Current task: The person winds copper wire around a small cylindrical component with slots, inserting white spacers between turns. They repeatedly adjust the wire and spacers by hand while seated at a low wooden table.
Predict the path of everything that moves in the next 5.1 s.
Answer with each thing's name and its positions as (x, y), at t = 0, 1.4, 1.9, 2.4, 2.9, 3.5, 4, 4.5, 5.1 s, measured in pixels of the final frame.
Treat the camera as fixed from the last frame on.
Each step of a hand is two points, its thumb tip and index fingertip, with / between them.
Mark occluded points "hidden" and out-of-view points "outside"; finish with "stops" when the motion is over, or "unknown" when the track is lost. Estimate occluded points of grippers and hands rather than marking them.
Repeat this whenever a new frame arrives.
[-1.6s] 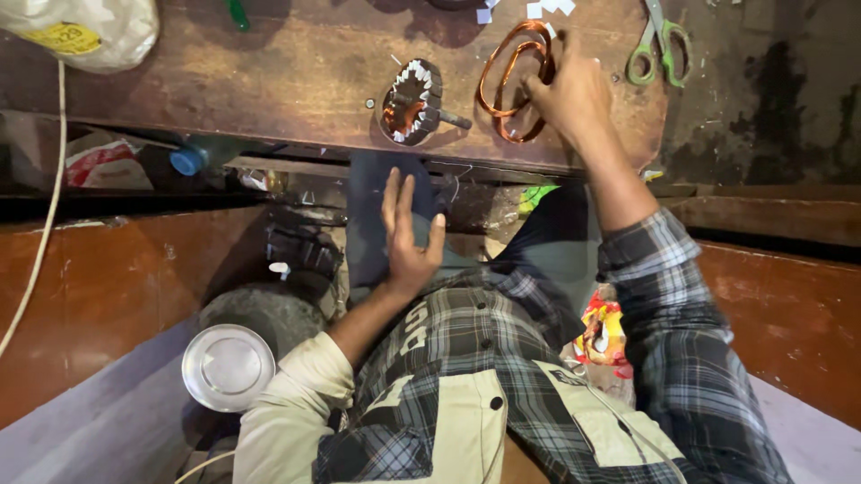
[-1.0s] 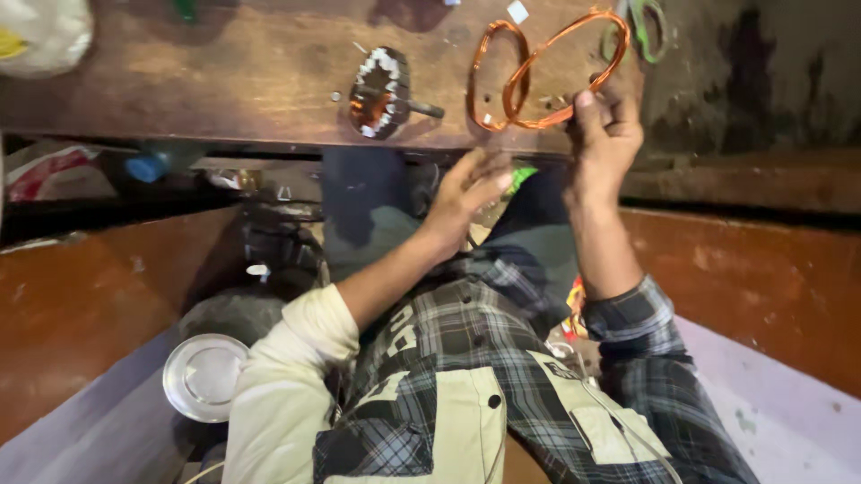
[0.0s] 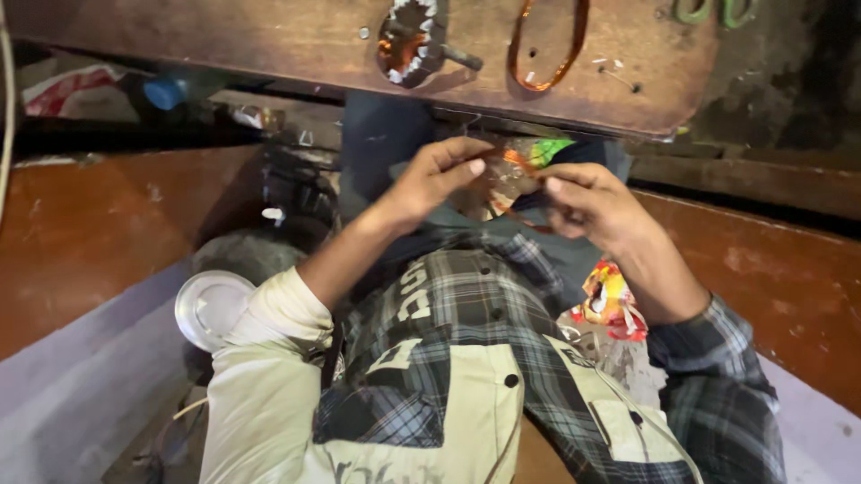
copper wire coil: (522, 186) (467, 178) (445, 174) (435, 68) (481, 58) (447, 63) (450, 55) stops
left hand: (481, 168)/(490, 149) (431, 154)/(468, 160) (453, 119)/(453, 145) (398, 11)/(404, 44) (427, 98)/outside (424, 59)/outside (416, 10)/outside (420, 6)/outside (411, 6)/outside
right hand: (553, 184)/(531, 180) (479, 233)/(463, 218) (460, 168)/(453, 119) (468, 44)/(468, 24) (491, 28)/(494, 3) (473, 23)/(469, 4) (463, 9)/outside (468, 7)/outside (463, 13)/outside

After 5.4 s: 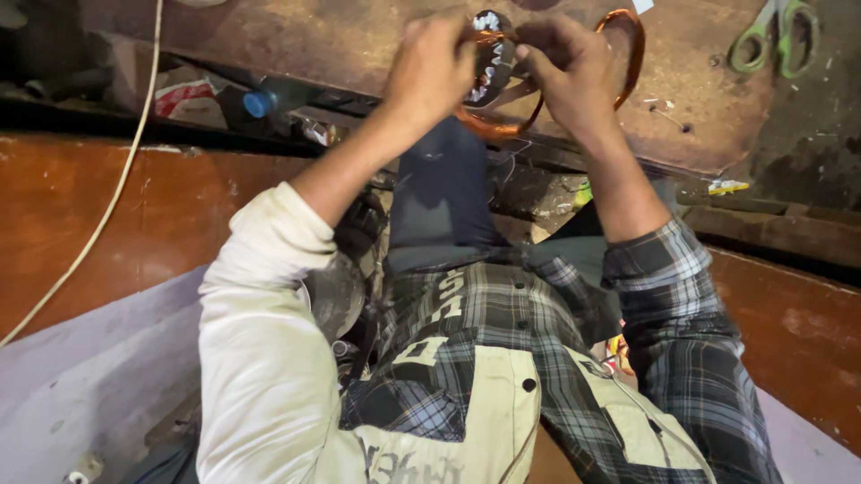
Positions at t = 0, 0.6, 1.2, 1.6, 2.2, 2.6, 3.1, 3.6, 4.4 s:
copper wire coil: (499, 87) (498, 88) (505, 91) (504, 93) (495, 82) (508, 75) (507, 70) (509, 65) (524, 60)
left hand: (470, 43)/(467, 34) (484, 42)/(481, 30) (493, 36)/(492, 24) (489, 39)/(488, 29) (461, 52)/(466, 42) (483, 60)/(485, 54) (499, 69)/(488, 59) (490, 74)/(491, 57) (478, 85)/(483, 65)
right hand: (521, 49)/(521, 35) (523, 42)/(522, 33) (527, 54)/(525, 40) (527, 56)/(524, 39) (495, 104)/(509, 70) (537, 106)/(535, 101) (524, 79)/(515, 59) (515, 84)/(520, 67) (521, 81)/(526, 73)

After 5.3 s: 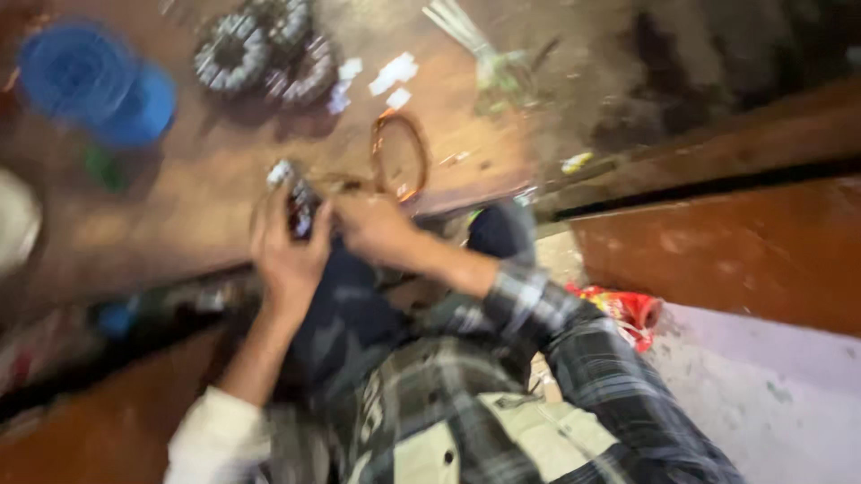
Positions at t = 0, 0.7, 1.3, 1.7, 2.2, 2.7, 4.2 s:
copper wire coil: (336, 192) (334, 218) (326, 194) (299, 203) (293, 208) (298, 203) (298, 204)
left hand: (317, 204)/(288, 184) (304, 214)/(279, 192) (328, 210)/(314, 195) (274, 184)/(276, 182) (271, 196)/(274, 174) (280, 186)/(277, 174) (285, 185)/(280, 175)
right hand: (346, 230)/(321, 186) (349, 256)/(339, 237) (381, 181)/(321, 185) (316, 193)/(309, 159) (309, 199)/(292, 174) (316, 185)/(310, 164) (318, 188)/(315, 183)

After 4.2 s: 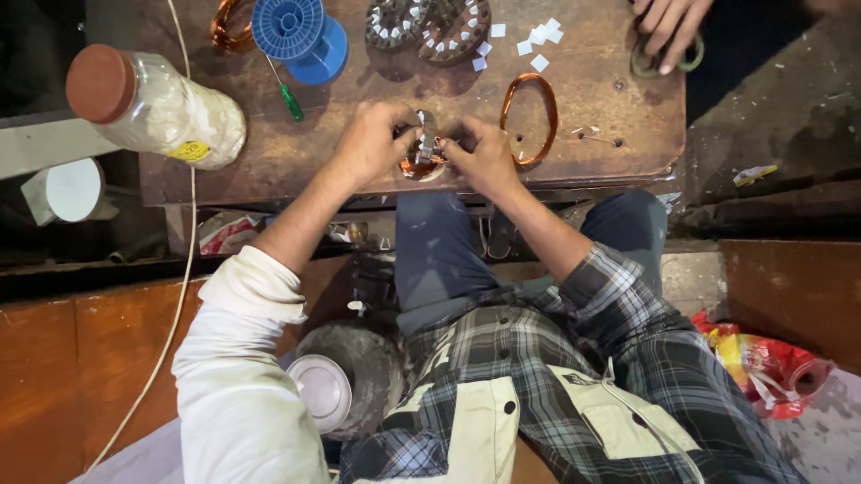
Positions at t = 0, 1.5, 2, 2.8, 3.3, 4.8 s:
copper wire coil: (424, 153) (412, 156) (411, 153) (435, 120) (438, 128) (437, 150)
left hand: (416, 134)/(414, 124) (398, 146)/(415, 131) (404, 143)/(417, 133) (419, 128)/(425, 127) (419, 149)/(419, 129) (407, 164)/(413, 146)
right hand: (443, 141)/(442, 137) (441, 153)/(437, 134) (407, 191)/(415, 159) (443, 129)/(440, 118) (445, 147)/(448, 130) (443, 173)/(443, 156)

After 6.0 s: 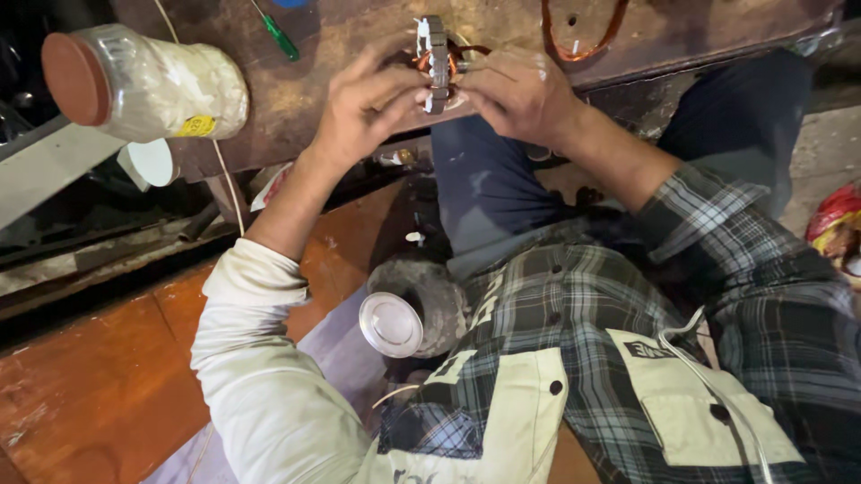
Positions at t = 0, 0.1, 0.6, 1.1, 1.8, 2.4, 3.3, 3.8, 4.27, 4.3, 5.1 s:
left hand: (421, 97)/(419, 79) (421, 87)/(418, 75) (423, 73)/(418, 64) (419, 69)/(424, 49) (430, 64)/(435, 47) (440, 72)/(437, 36) (438, 59)/(434, 35) (426, 70)/(428, 55) (453, 83)/(424, 59) (453, 83)/(423, 59) (458, 83)/(419, 64)
right hand: (468, 94)/(464, 80) (460, 98)/(461, 82) (464, 93)/(457, 77) (464, 86)/(465, 62) (472, 82)/(461, 58) (471, 81)/(468, 71) (464, 81)/(468, 56) (465, 88)/(457, 47) (461, 91)/(454, 44) (461, 92)/(455, 42) (476, 112)/(460, 80)

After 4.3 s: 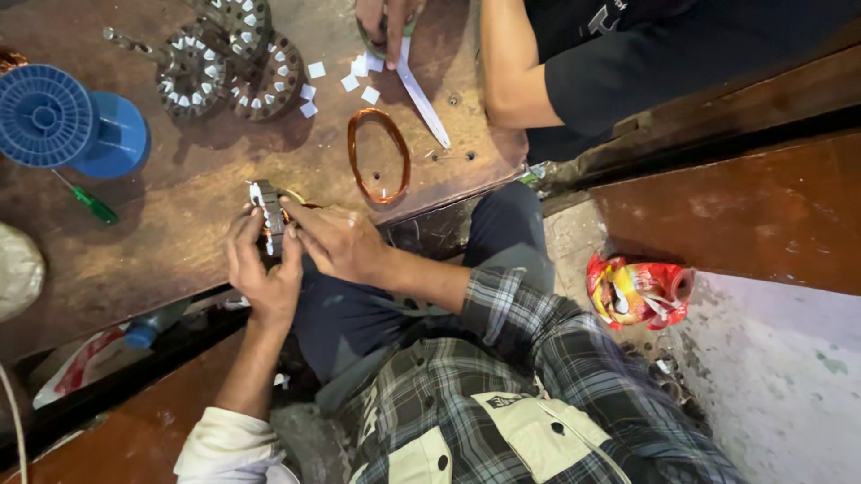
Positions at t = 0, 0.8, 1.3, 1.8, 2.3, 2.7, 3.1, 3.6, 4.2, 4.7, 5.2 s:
copper wire coil: (285, 212) (289, 215) (288, 222) (289, 224) (290, 216) (291, 215) (302, 217) (304, 214) (309, 211) (293, 211) (291, 216)
slotted motor stator with shaft and white spacers: (268, 218) (269, 220) (269, 224) (269, 224) (269, 220) (269, 222) (278, 218) (280, 215) (285, 210) (271, 215) (271, 218)
left hand: (291, 227)/(259, 212) (296, 227)/(255, 216) (296, 239)/(260, 218) (289, 240)/(254, 220) (289, 227)/(260, 215) (291, 232)/(251, 221) (299, 230)/(271, 224) (309, 233)/(275, 228) (316, 224)/(282, 201) (295, 216)/(264, 200) (283, 224)/(259, 202)
right hand: (299, 234)/(287, 197) (316, 248)/(297, 225) (315, 256)/(298, 237) (315, 253)/(296, 237) (312, 245)/(297, 227) (305, 245)/(303, 211) (309, 236)/(309, 204) (315, 238)/(307, 212) (325, 229)/(309, 207) (313, 234)/(299, 211) (307, 258)/(288, 227)

